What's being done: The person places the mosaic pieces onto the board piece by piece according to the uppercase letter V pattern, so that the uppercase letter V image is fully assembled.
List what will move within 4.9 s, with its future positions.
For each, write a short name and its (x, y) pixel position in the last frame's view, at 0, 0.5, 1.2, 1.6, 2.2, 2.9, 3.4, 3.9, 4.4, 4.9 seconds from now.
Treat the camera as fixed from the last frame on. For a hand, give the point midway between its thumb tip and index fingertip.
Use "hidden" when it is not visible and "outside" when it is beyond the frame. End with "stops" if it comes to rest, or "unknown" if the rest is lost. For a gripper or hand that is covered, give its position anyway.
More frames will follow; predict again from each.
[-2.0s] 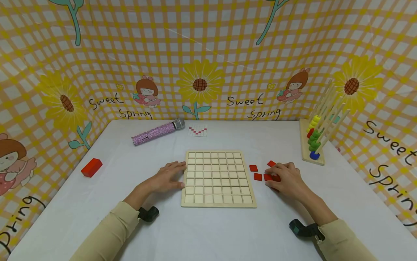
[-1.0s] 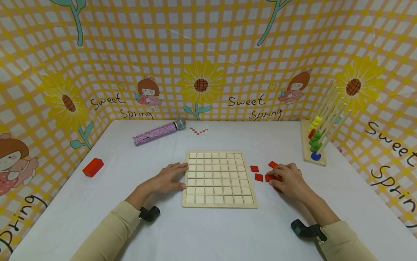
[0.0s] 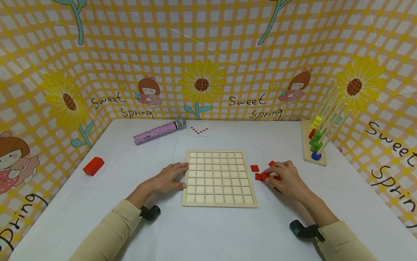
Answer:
red square mosaic tile: (265, 176) (253, 178) (233, 182) (224, 186) (219, 189) stops
right hand: (275, 176) (263, 178) (242, 182) (234, 186) (229, 188) (229, 189) (237, 185) (252, 179) (261, 177) (266, 176)

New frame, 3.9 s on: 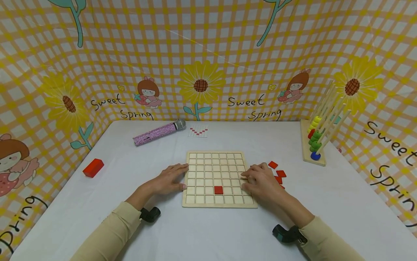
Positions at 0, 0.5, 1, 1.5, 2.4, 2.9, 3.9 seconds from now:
red square mosaic tile: (259, 177) (259, 177) (259, 177) (259, 177) (258, 176) (249, 176) (219, 181)
right hand: (252, 179) (260, 177) (266, 176) (270, 176) (270, 176) (261, 176) (231, 180)

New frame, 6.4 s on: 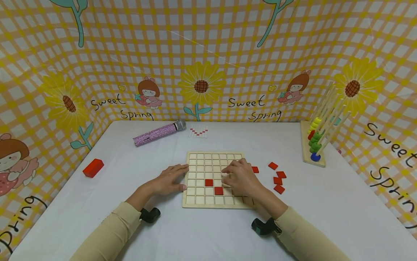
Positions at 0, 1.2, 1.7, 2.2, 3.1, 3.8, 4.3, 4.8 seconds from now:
red square mosaic tile: (255, 170) (255, 170) (254, 169) (254, 169) (254, 170) (241, 170) (223, 173) (209, 174)
right hand: (233, 176) (257, 169) (262, 168) (266, 168) (268, 169) (255, 170) (236, 173) (222, 174)

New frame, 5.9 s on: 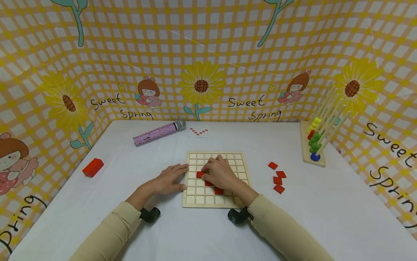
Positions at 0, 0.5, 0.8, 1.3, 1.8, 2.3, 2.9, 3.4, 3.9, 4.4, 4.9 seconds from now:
red square mosaic tile: (273, 165) (273, 165) (273, 165) (273, 165) (273, 165) (273, 165) (273, 165) (273, 165) (273, 165) (269, 165) (253, 166)
right hand: (213, 174) (213, 174) (214, 174) (229, 170) (252, 166) (269, 164) (280, 164) (284, 166) (285, 166) (282, 165) (265, 166)

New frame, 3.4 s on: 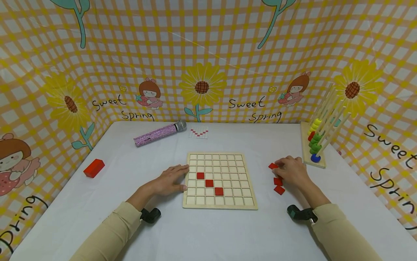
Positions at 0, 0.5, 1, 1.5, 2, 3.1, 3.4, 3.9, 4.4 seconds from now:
red square mosaic tile: (273, 166) (273, 166) (270, 166) (253, 166) (233, 169) (200, 166) (196, 166) (193, 167) (193, 168)
right hand: (284, 167) (285, 167) (282, 166) (265, 167) (245, 169) (213, 166) (209, 166) stops

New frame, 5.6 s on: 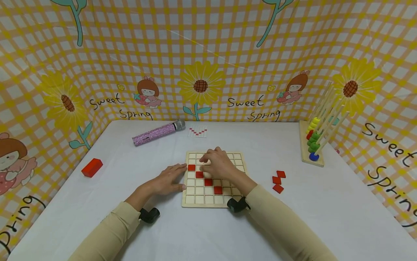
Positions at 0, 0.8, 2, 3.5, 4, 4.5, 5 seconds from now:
red square mosaic tile: (278, 188) hidden hidden (278, 188) (272, 186) (255, 183) (239, 181)
right hand: (212, 165) (238, 168) (281, 182) (290, 190) (285, 187) (268, 183) (252, 181)

